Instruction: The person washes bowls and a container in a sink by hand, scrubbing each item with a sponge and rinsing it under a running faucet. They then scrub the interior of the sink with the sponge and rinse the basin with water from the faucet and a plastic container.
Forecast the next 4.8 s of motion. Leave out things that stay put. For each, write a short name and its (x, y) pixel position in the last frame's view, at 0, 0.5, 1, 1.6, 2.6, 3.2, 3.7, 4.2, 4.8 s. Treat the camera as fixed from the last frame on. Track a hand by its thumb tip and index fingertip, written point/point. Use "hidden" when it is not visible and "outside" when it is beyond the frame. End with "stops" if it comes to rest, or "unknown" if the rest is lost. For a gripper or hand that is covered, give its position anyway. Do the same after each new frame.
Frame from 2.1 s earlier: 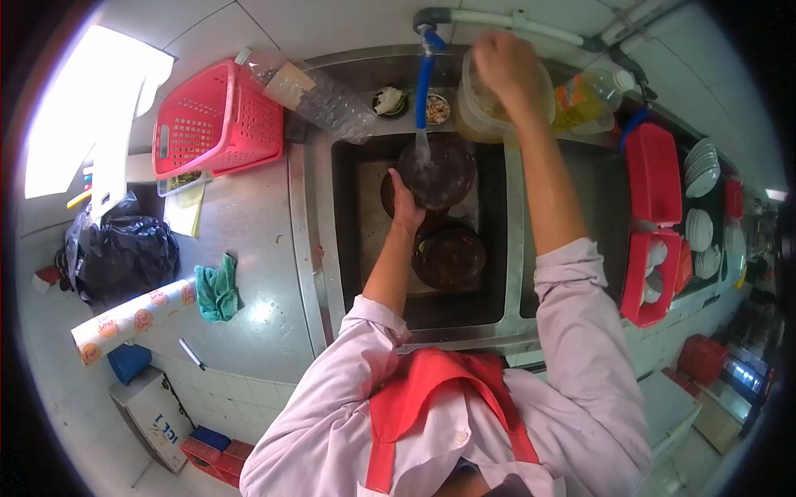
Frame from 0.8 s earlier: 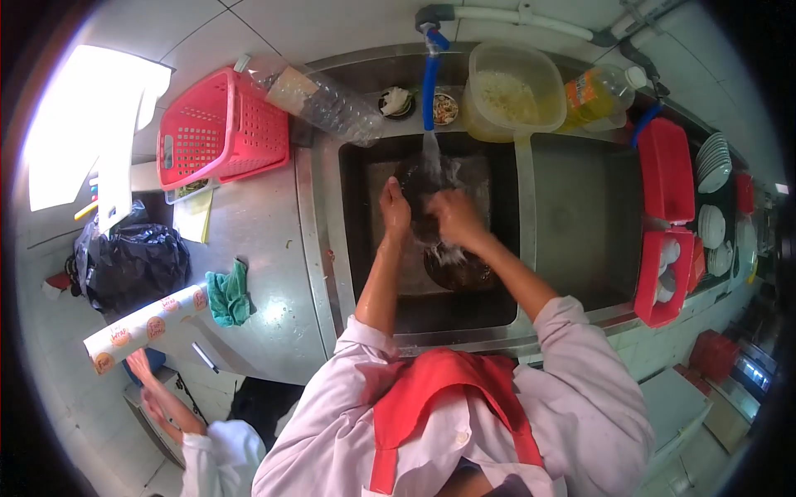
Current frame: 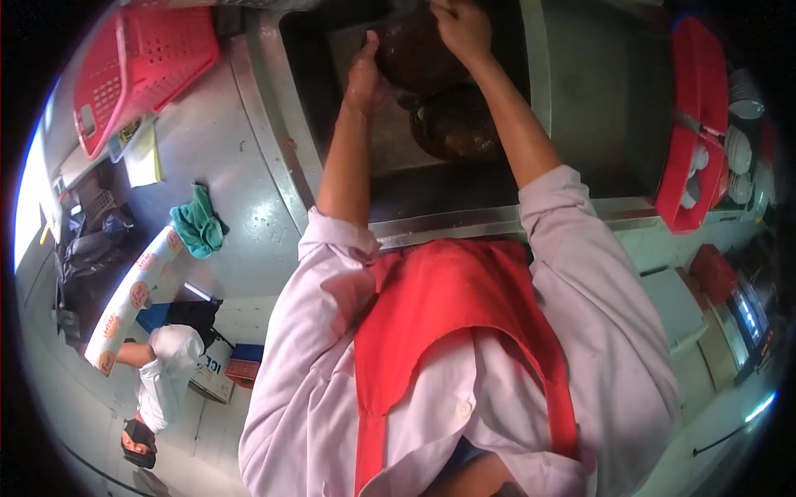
pinkish-orange sponge: (443, 6) (384, 21) (430, 51) (620, 78) (466, 19) (397, 55) (428, 51) (406, 58) (386, 35)
dark brown bowl: (420, 50) (415, 53) (421, 41) (610, 62) (606, 94) stops
dark brown bowl: hidden hidden hidden (407, 47) (412, 28) (407, 39) (407, 42) (415, 44) (399, 35)
left hand: (373, 31)/(398, 27) (394, 37)/(398, 30) (385, 45)/(406, 36) (394, 63)/(392, 85) (386, 36)/(388, 20) (377, 40)/(395, 34) (365, 41)/(398, 34) (370, 31)/(404, 34) (380, 31)/(386, 24)
right hand: (433, 11)/(437, 9) (395, 29)/(395, 3) (425, 67)/(443, 56) (613, 74)/(630, 93) (450, 28)/(452, 24) (394, 60)/(376, 47) (432, 75)/(410, 54) (427, 76)/(417, 53) (402, 48)/(390, 36)

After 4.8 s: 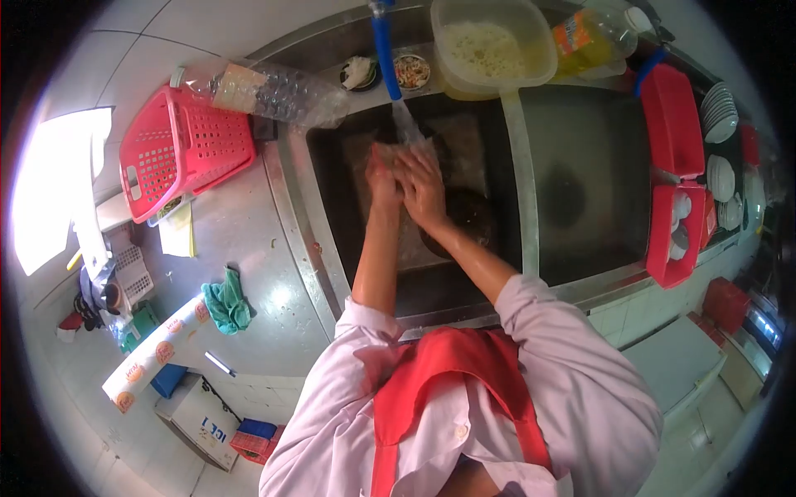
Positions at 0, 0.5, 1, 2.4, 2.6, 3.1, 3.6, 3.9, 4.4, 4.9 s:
pinkish-orange sponge: (396, 157) (431, 145) (419, 166) (498, 144) (464, 121) (401, 170) (422, 165) (410, 169) (444, 134) (434, 124)
dark brown bowl: (405, 155) (406, 165) (409, 159) (573, 211) (573, 211) hidden hidden hidden hidden hidden
dark brown bowl: hidden hidden hidden (429, 153) (433, 148) (410, 153) (411, 165) (411, 167) (416, 160) (418, 172)
left hand: (390, 147)/(395, 138) (390, 160)/(398, 156) (377, 162)/(396, 148) (407, 172)/(413, 148) (422, 170)/(424, 147) (398, 177)/(392, 146) (413, 192)/(410, 160) (411, 192)/(400, 158) (371, 136)/(390, 136) (400, 151)/(399, 140)
right hand: (409, 168)/(398, 158) (417, 148)/(413, 139) (423, 179)/(432, 175) (494, 142)/(492, 150) (464, 136)/(467, 129) (422, 188)/(409, 174) (432, 177)/(419, 161) (425, 181)/(413, 171) (424, 135)/(434, 138) (444, 103)/(442, 107)

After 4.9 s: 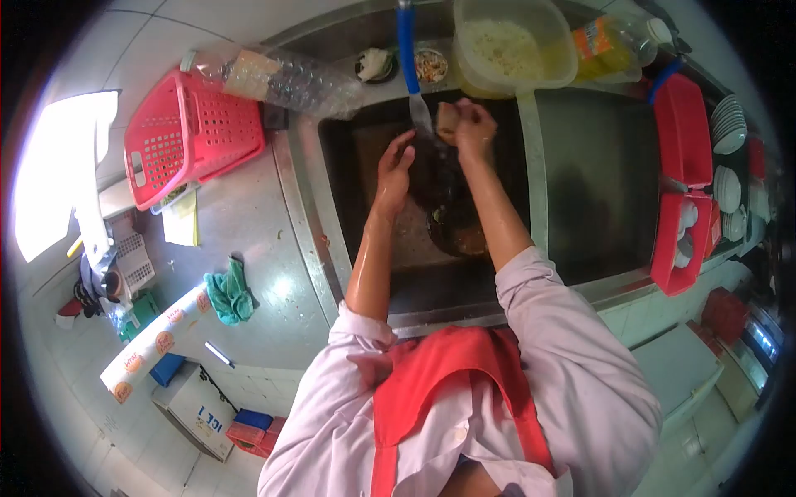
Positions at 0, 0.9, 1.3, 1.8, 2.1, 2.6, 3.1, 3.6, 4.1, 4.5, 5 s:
pinkish-orange sponge: (449, 121) (432, 139) (569, 190) (611, 213) (615, 162) (491, 52) (515, 68) (499, 164) (479, 134) (443, 154) (427, 174)
dark brown bowl: (432, 168) (427, 144) (516, 167) (579, 198) hidden hidden hidden hidden hidden hidden hidden
dark brown bowl: hidden hidden (430, 159) (426, 158) (433, 149) (440, 135) (427, 158) (448, 159) (439, 158) (437, 167) (442, 160)
left hand: (414, 146)/(413, 135) (421, 148)/(421, 138) (417, 164)/(412, 159) (404, 166)/(396, 171) (414, 158)/(408, 153) (428, 163)/(426, 142) (409, 169)/(414, 158) (434, 185)/(452, 172) (413, 141)/(403, 130) (417, 154)/(414, 143) (401, 147)/(419, 144)
right hand: (461, 99)/(458, 104) (428, 152)/(443, 135) (539, 186)/(565, 165) (598, 204)/(611, 205) (627, 144)/(623, 134) (499, 58)/(497, 44) (534, 72)/(518, 45) (490, 152)/(497, 150) (467, 139)/(473, 135) (444, 176)/(431, 163) (439, 186)/(431, 173)

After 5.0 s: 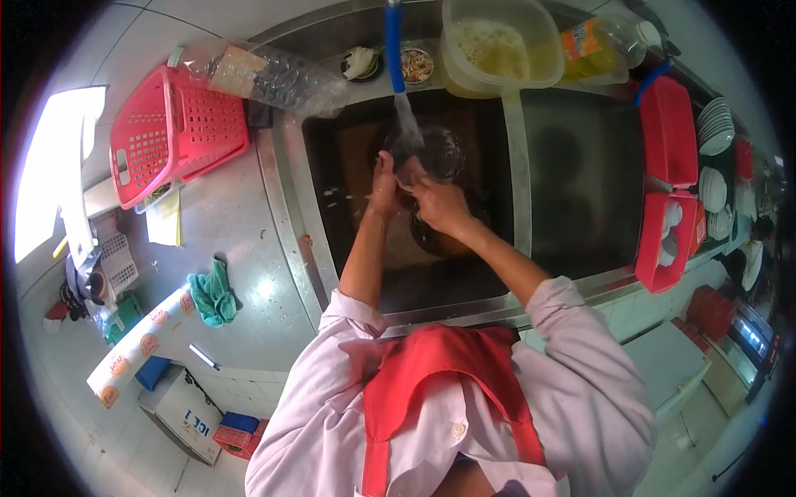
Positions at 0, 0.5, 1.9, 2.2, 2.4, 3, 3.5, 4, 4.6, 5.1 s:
pinkish-orange sponge: (410, 173) (441, 138) (423, 135) (454, 139) (493, 142) (558, 211) (555, 179) (478, 49) (427, 158) (410, 169)
dark brown bowl: (425, 159) (424, 165) (391, 141) (432, 161) (467, 160) (553, 217) hidden hidden hidden hidden
dark brown bowl: hidden hidden hidden hidden hidden (414, 147) (432, 147) (417, 157) (414, 161) (421, 169)
left hand: (385, 146)/(403, 143) (403, 152)/(400, 149) (397, 137)/(418, 126) (393, 152)/(410, 142) (393, 161)/(397, 159) (397, 169)/(386, 158) (412, 156)/(422, 147) (378, 146)/(393, 137) (387, 158)/(395, 149) (387, 158)/(399, 158)
right hand: (422, 185)/(414, 173) (434, 165)/(435, 160) (410, 161)/(412, 134) (449, 126)/(448, 126) (488, 139)/(487, 134) (563, 201)/(564, 190) (568, 173)/(540, 137) (482, 37)/(479, 43) (421, 185)/(415, 160) (408, 188)/(408, 156)

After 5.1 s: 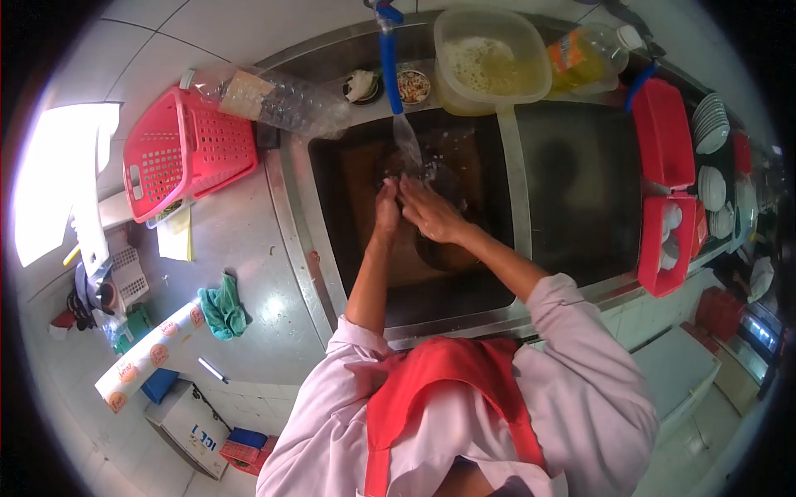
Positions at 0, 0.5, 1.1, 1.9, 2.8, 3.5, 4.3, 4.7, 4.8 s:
pinkish-orange sponge: (412, 186) (461, 148) (456, 144) (431, 181) (580, 236) (478, 76) (463, 153) (431, 161) (417, 175)
dark brown bowl: (423, 186) (423, 175) (425, 182) (415, 174) (562, 196) hidden hidden hidden hidden
dark brown bowl: hidden hidden hidden hidden (409, 172) (408, 169) (416, 164) (415, 182) (421, 184)
left hand: (389, 176)/(402, 177) (384, 161)/(404, 157) (389, 169)/(397, 171) (409, 173)/(412, 177) (406, 183)/(389, 197) (393, 182)/(392, 178) (404, 174)/(407, 169) (395, 173)/(398, 173) (393, 173)/(395, 170)
right hand: (410, 205)/(409, 174) (440, 135)/(442, 139) (451, 136)/(445, 137) (442, 155)/(436, 153) (589, 198)/(601, 190) (472, 77)/(472, 65) (453, 160)/(457, 150) (429, 181)/(423, 167) (417, 190)/(408, 175)

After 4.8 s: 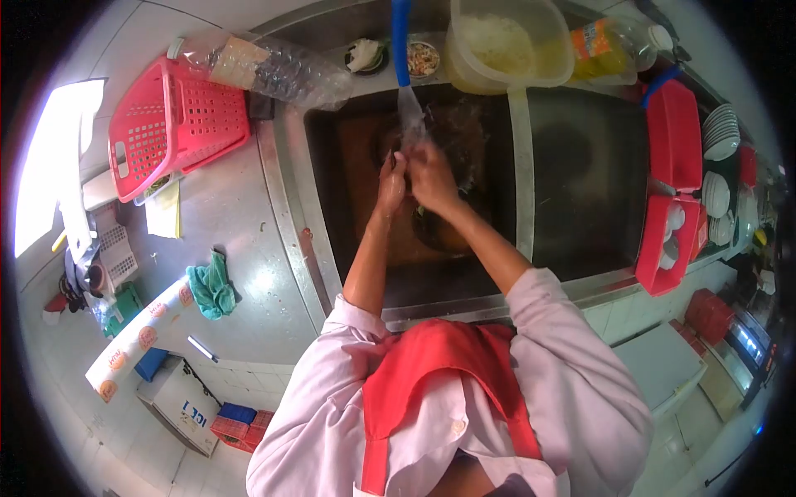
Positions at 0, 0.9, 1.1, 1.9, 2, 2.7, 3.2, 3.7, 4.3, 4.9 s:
pinkish-orange sponge: (419, 152) (457, 137) (426, 131) (419, 149) (434, 148) (465, 134) (416, 164) (435, 165) (596, 195) (598, 112)
dark brown bowl: (423, 162) (426, 166) (420, 159) (406, 152) (403, 157) (433, 166) (416, 157) (411, 161) (581, 174) hidden
dark brown bowl: hidden hidden hidden hidden hidden hidden hidden hidden (406, 145) (422, 139)
left hand: (394, 149)/(396, 145) (392, 132)/(414, 137) (405, 143)/(419, 146) (381, 130)/(386, 131) (378, 134)/(386, 134) (398, 137)/(403, 135) (385, 148)/(398, 146) (385, 143)/(375, 138) (403, 163)/(387, 172) (404, 159)/(392, 160)
right hand: (418, 168)/(410, 152) (433, 142)/(433, 133) (427, 130)/(430, 120) (411, 167)/(417, 139) (428, 153)/(436, 133) (441, 142)/(451, 137) (427, 178)/(409, 155) (440, 180)/(435, 166) (568, 179)/(581, 179) (578, 109)/(595, 112)

